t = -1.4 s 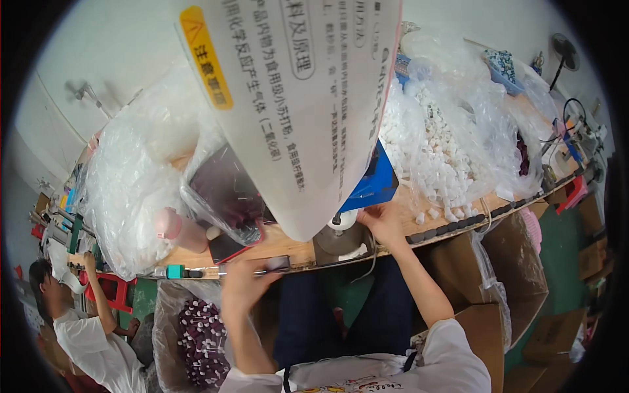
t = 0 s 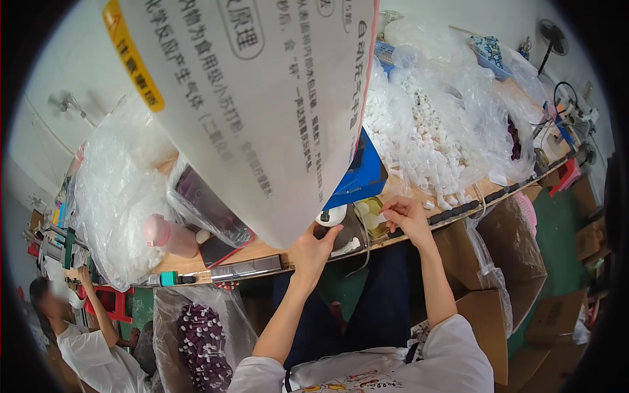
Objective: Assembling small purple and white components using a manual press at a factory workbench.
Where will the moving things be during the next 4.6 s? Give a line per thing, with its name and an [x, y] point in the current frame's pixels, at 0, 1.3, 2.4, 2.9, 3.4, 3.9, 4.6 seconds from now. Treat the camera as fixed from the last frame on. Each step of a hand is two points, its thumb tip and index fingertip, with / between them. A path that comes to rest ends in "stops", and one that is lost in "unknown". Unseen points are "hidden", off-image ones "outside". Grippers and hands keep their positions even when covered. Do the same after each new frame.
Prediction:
left hand: [340, 227]/[325, 219] [328, 233]/[323, 221] [211, 297]/[194, 287] [278, 218]/[268, 216] [334, 233]/[327, 221] [337, 230]/[327, 218] [329, 232]/[322, 220]
right hand: [385, 212]/[384, 211] [336, 224]/[328, 217] [333, 220]/[331, 212] [381, 208]/[380, 202] [390, 217]/[389, 214] [336, 225]/[333, 215] [354, 183]/[357, 180]

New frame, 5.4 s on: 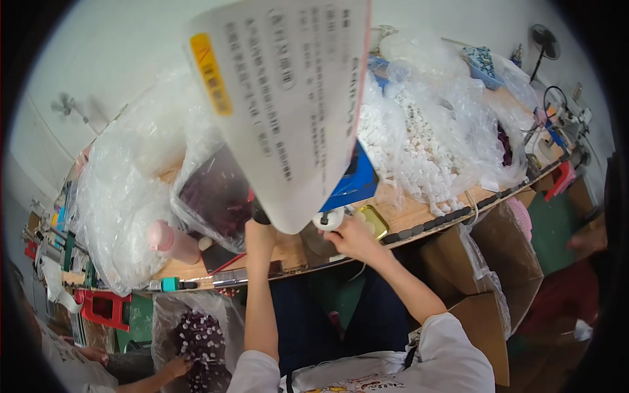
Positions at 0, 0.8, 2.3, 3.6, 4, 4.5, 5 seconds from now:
left hand: [271, 218]/[262, 214] [330, 237]/[323, 228] [366, 323]/[367, 313] [351, 317]/[347, 317] [353, 319]/[351, 320] stops
right hand: [326, 235]/[320, 227] [405, 211]/[407, 205] [371, 171]/[368, 167] [384, 181]/[392, 166] [382, 185]/[388, 178] [378, 186]/[382, 178] [375, 187]/[380, 182]

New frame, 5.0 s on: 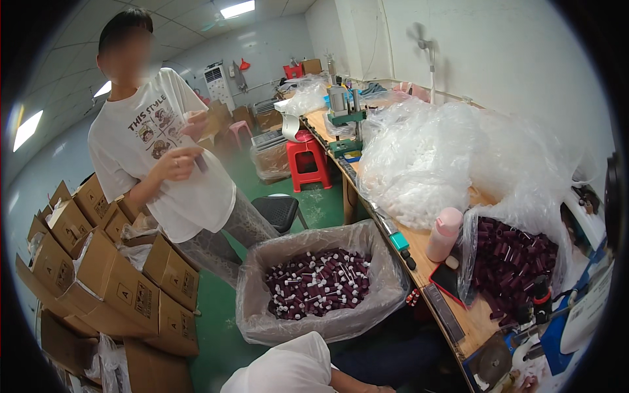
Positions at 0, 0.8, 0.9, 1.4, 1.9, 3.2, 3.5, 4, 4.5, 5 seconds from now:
white plastic insert: hidden hidden [509, 375] [498, 374] [495, 363] [495, 363] hidden hidden hidden hidden
left hand: outside outside outside outside outside/[404, 390] [486, 367]/[497, 355] [491, 366]/[501, 358] [484, 362]/[493, 357] [487, 358]/[494, 350] [476, 358]/[490, 322]
right hand: [528, 376]/[531, 378] [517, 383]/[523, 384] [501, 377]/[511, 377] [490, 360]/[492, 373] [497, 373]/[502, 373] outside/[501, 392] outside/[513, 392] [502, 364]/[510, 356] [502, 373]/[512, 364] [524, 388]/[534, 381]

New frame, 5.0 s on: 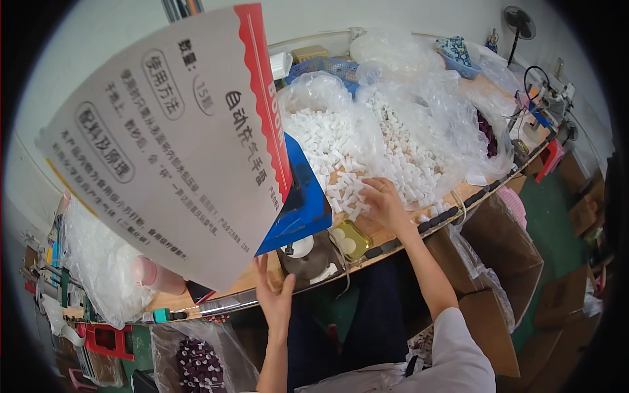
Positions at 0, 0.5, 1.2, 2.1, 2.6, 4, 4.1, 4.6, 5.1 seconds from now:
white plastic insert: hidden [366, 246] [217, 387] [186, 352] [191, 348] [306, 254] [306, 255] hidden hidden
left hand: [291, 276]/[256, 254] [295, 274]/[279, 254] [313, 251]/[302, 240] [317, 242]/[306, 232] [321, 239]/[309, 230] [203, 374]/[178, 369] [200, 351]/[180, 340] [244, 220]/[237, 207] [263, 250]/[255, 233]
right hand: [368, 201]/[363, 190] [367, 250]/[361, 237] outside/[219, 389] [186, 357]/[182, 349] [191, 352]/[188, 344] [306, 256]/[308, 246] [309, 258]/[304, 244] [419, 207]/[419, 203] [409, 217]/[412, 214]

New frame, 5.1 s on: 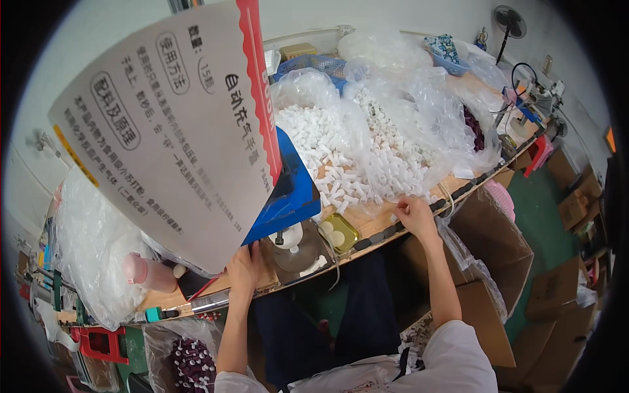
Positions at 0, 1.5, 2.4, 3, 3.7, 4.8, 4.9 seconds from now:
purple tube: hidden [277, 257] [289, 261] [289, 259] [290, 258] hidden hidden
small white plastic cap: [401, 205] [353, 229] [344, 234] [339, 235] hidden hidden hidden
left hand: [255, 244]/[247, 228] [291, 253]/[283, 242] [304, 251]/[299, 239] [307, 246]/[294, 244] [298, 255]/[287, 243] [241, 270]/[232, 269] [243, 270]/[232, 269]
right hand: [400, 211]/[402, 208] [357, 234]/[359, 228] [348, 237]/[349, 233] [342, 239]/[343, 233] [313, 240]/[310, 230] [299, 251]/[299, 241] [300, 252]/[300, 243]

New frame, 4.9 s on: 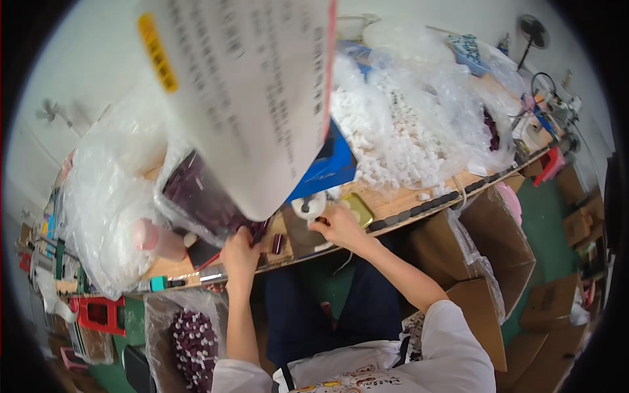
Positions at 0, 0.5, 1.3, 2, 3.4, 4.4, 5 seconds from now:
purple tube: [258, 234] [306, 228] [305, 230] hidden hidden hidden hidden
left hand: [256, 241]/[246, 239] [322, 229]/[314, 216] [316, 226]/[312, 216] [320, 237]/[303, 214] [314, 225]/[307, 212] [320, 226]/[313, 216] [322, 225]/[311, 213]
right hand: [317, 227]/[317, 217] [424, 198]/[421, 192] [323, 221]/[318, 210] [376, 176]/[378, 171] [418, 178]/[418, 167] [325, 221]/[320, 210] [367, 176]/[362, 166]

